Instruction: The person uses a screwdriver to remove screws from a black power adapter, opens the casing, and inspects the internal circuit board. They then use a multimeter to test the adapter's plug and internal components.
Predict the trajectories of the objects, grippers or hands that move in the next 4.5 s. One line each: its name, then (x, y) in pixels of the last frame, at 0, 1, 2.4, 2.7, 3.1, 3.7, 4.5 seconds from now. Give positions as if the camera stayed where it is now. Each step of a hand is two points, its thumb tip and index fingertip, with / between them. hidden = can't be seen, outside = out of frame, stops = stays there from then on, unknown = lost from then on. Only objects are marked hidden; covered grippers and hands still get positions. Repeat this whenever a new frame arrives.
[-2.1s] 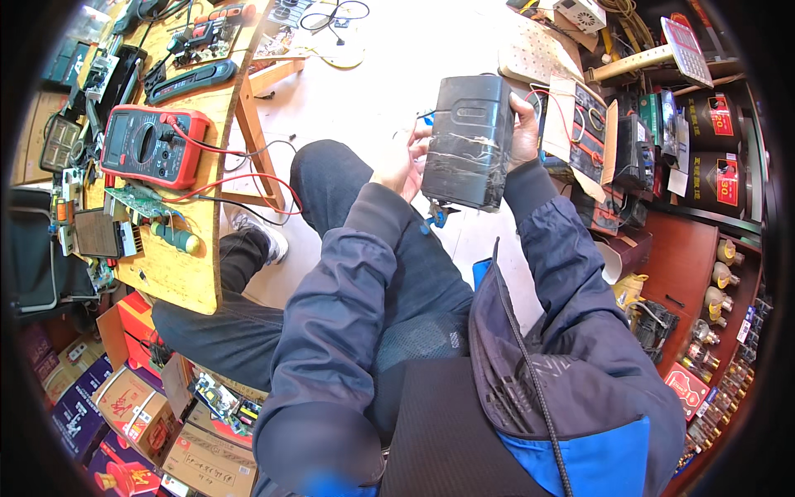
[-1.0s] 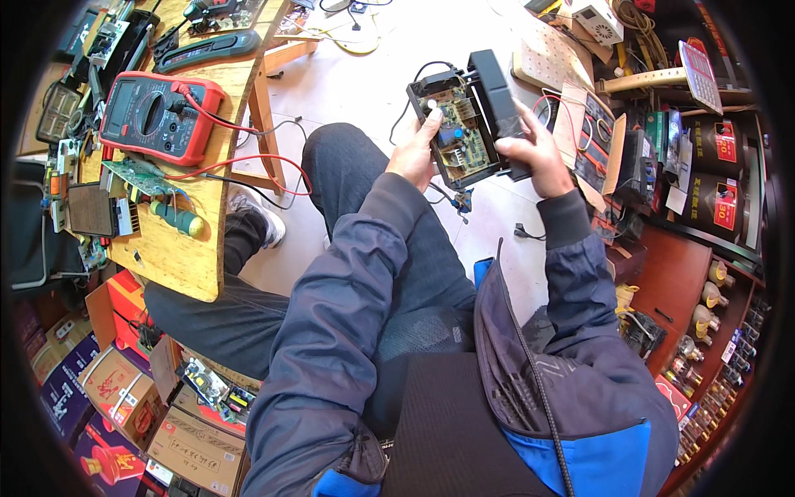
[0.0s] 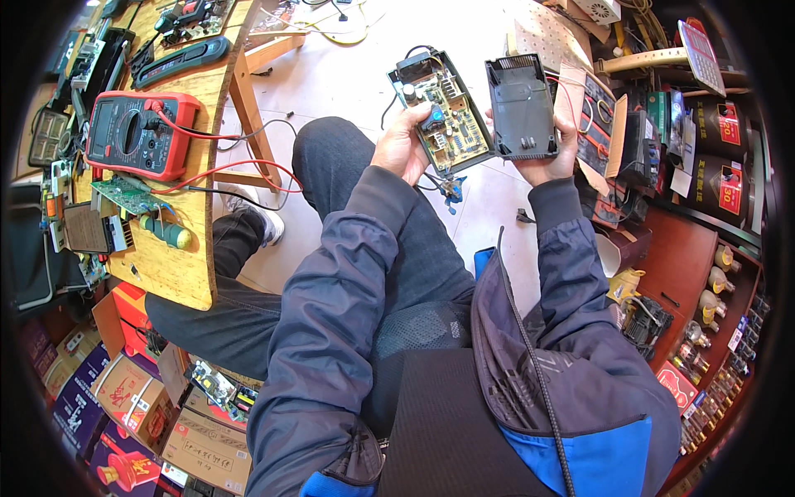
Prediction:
black power adapter base with circuit board and cords: (442, 113) (446, 115) (444, 113) (443, 111) (437, 111) (439, 110) (418, 105)
black plastic adapter cover: (520, 107) (520, 106) (510, 105) (513, 107) (520, 100) (514, 85) (486, 147)
left hand: (424, 105)/(437, 98) (424, 105)/(438, 97) (438, 120)/(440, 96) (436, 121)/(434, 94) (427, 111)/(427, 93) (431, 114)/(431, 95) (415, 116)/(410, 94)
right hand: (561, 115)/(512, 93) (565, 113)/(515, 89) (551, 116)/(513, 102) (551, 127)/(512, 105) (554, 121)/(516, 95) (546, 112)/(519, 93) (496, 146)/(497, 150)

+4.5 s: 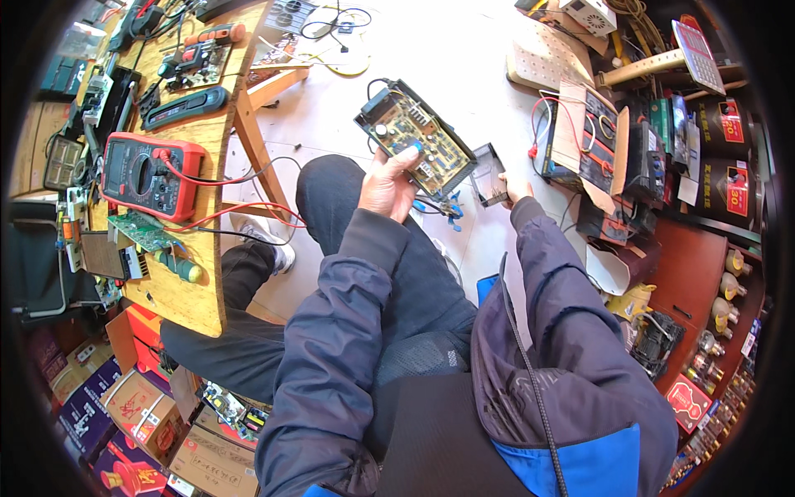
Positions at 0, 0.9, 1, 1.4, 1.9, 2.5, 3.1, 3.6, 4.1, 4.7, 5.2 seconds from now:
black power adapter base with circuit board and cords: (415, 139) (405, 129) (402, 126) (393, 125) (407, 119) (407, 130) (407, 136) (408, 140) (411, 140) (418, 139) (414, 134)
black plastic adapter cover: (488, 174) (483, 158) stops
left hand: (412, 151)/(407, 128) (397, 136)/(402, 122) (392, 133)/(397, 121) (391, 134)/(379, 115) (411, 130)/(394, 107) (406, 129)/(401, 115) (406, 137)/(399, 123) (404, 137)/(405, 128) (398, 137)/(407, 134) (393, 137)/(415, 130) (386, 135)/(406, 122)
right hand: (500, 171)/(501, 176) (462, 207)/(443, 178) (449, 209)/(434, 184) (454, 186)/(447, 169) (484, 166)/(473, 164) (492, 161)/(473, 174) (469, 177)/(468, 163) (476, 175)/(475, 167) (478, 172)/(475, 166) (473, 180)/(476, 174) (462, 201)/(467, 200)

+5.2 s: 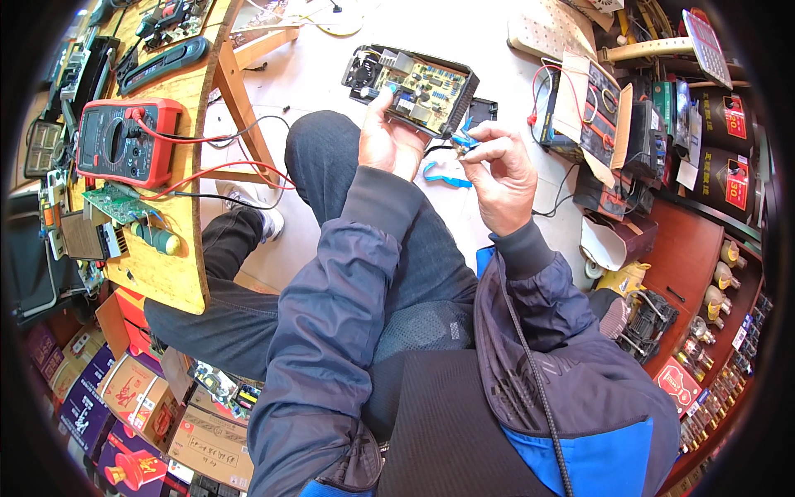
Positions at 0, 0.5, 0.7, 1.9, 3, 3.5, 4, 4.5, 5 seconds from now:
black power adapter base with circuit board and cords: (412, 89) (409, 86) (412, 84) (483, 56) (490, 68) (495, 64) (520, 58) (591, 65) (559, 71)
left hand: (383, 90)/(404, 78) (386, 90)/(403, 76) (394, 93)/(402, 81) (464, 132)/(440, 109) (447, 132)/(446, 116) (447, 137)/(446, 118) (400, 104)/(399, 89) (392, 103)/(393, 88) (399, 102)/(396, 88)
right hand: (465, 161)/(471, 159) (470, 166)/(472, 164) (481, 170)/(481, 158) (504, 100)/(490, 92) (510, 108)/(493, 100) (506, 111)/(498, 102) (540, 100)/(521, 87) (618, 103)/(595, 81) (581, 107)/(562, 90)

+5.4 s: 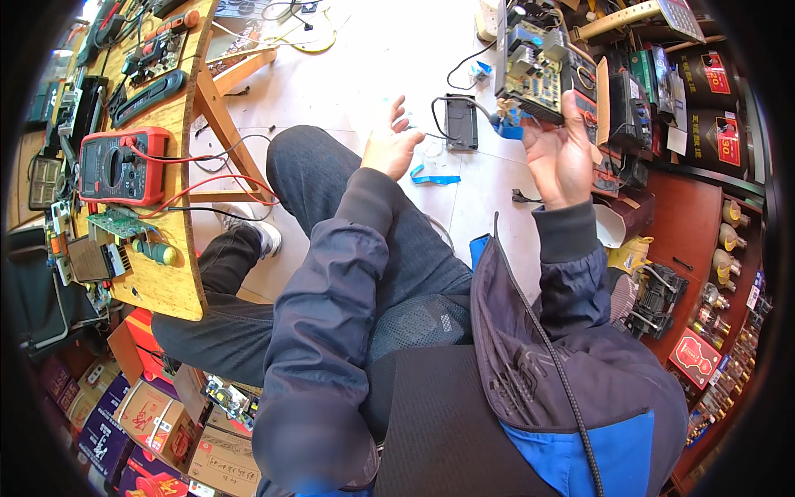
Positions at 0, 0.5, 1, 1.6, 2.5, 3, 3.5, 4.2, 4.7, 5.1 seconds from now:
black power adapter base with circuit board and cords: (534, 60) (642, 56) (636, 45) (538, 59) (439, 96) (443, 116) (450, 134) (451, 155) (456, 159) (459, 163)
left hand: (421, 134)/(402, 98) (389, 120)/(379, 103) (389, 122)/(379, 104) (387, 112)/(386, 104) (417, 117)/(428, 100) (401, 108)/(412, 92) (382, 102)/(403, 94) (395, 105)/(406, 105) (401, 111)/(409, 108) (398, 111)/(402, 110)
right hand: (574, 96)/(545, 80) (696, 109)/(665, 78) (702, 116)/(673, 72) (604, 111)/(566, 89) (492, 120)/(473, 116) (497, 137)/(480, 129) (505, 147)/(490, 137) (505, 162)/(492, 149) (511, 167)/(498, 153) (513, 169)/(500, 158)

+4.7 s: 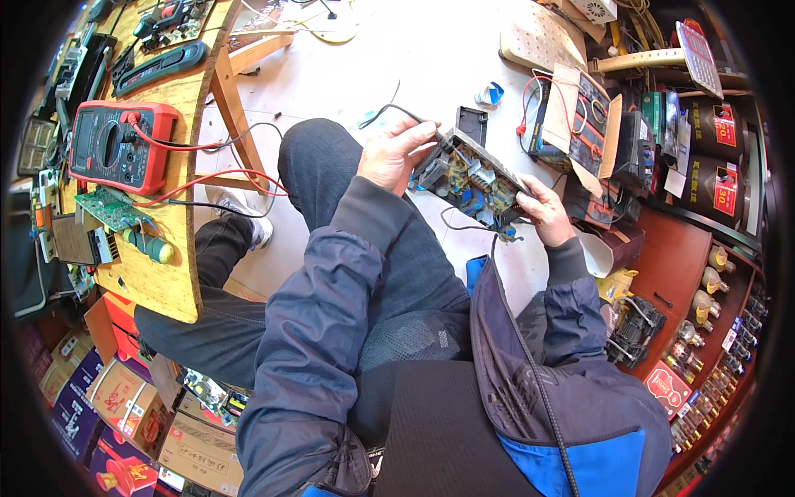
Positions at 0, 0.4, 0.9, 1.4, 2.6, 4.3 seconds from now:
black power adapter base with circuit board and cords: (471, 180) (473, 184) (470, 183) (472, 179) (448, 118) (476, 82)
left hand: (427, 125)/(434, 123) (423, 124)/(427, 123) (438, 129)/(439, 125) (428, 118)/(432, 120) (435, 131)/(436, 111) (442, 131)/(453, 126)
right hand: (521, 194)/(509, 178) (522, 196)/(509, 182) (521, 188)/(507, 182) (521, 181)/(505, 178) (504, 148)/(478, 144) (512, 129)/(493, 128)

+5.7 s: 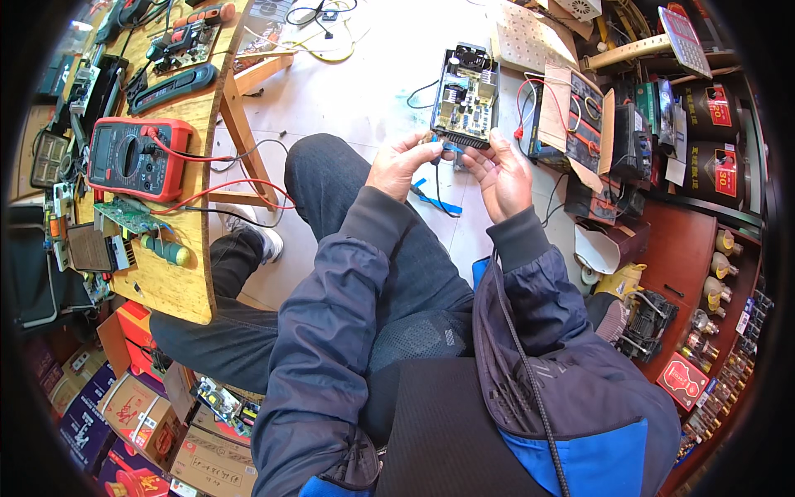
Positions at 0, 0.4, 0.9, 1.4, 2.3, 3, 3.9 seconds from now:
black power adapter base with circuit board and cords: (467, 97) (469, 94) (480, 79) (478, 84) (475, 87) (461, 8) (348, 95)
left hand: (437, 146)/(445, 134) (439, 148)/(441, 135) (438, 147)/(429, 122) (433, 144)/(431, 123) (423, 147)/(431, 134) (365, 100)/(343, 64) (326, 151)/(332, 144)
right hand: (500, 136)/(484, 135) (498, 136)/(487, 135) (498, 132)/(492, 125) (498, 132)/(491, 126) (496, 139)/(488, 129) (464, 55)/(455, 50) (359, 150)/(360, 140)

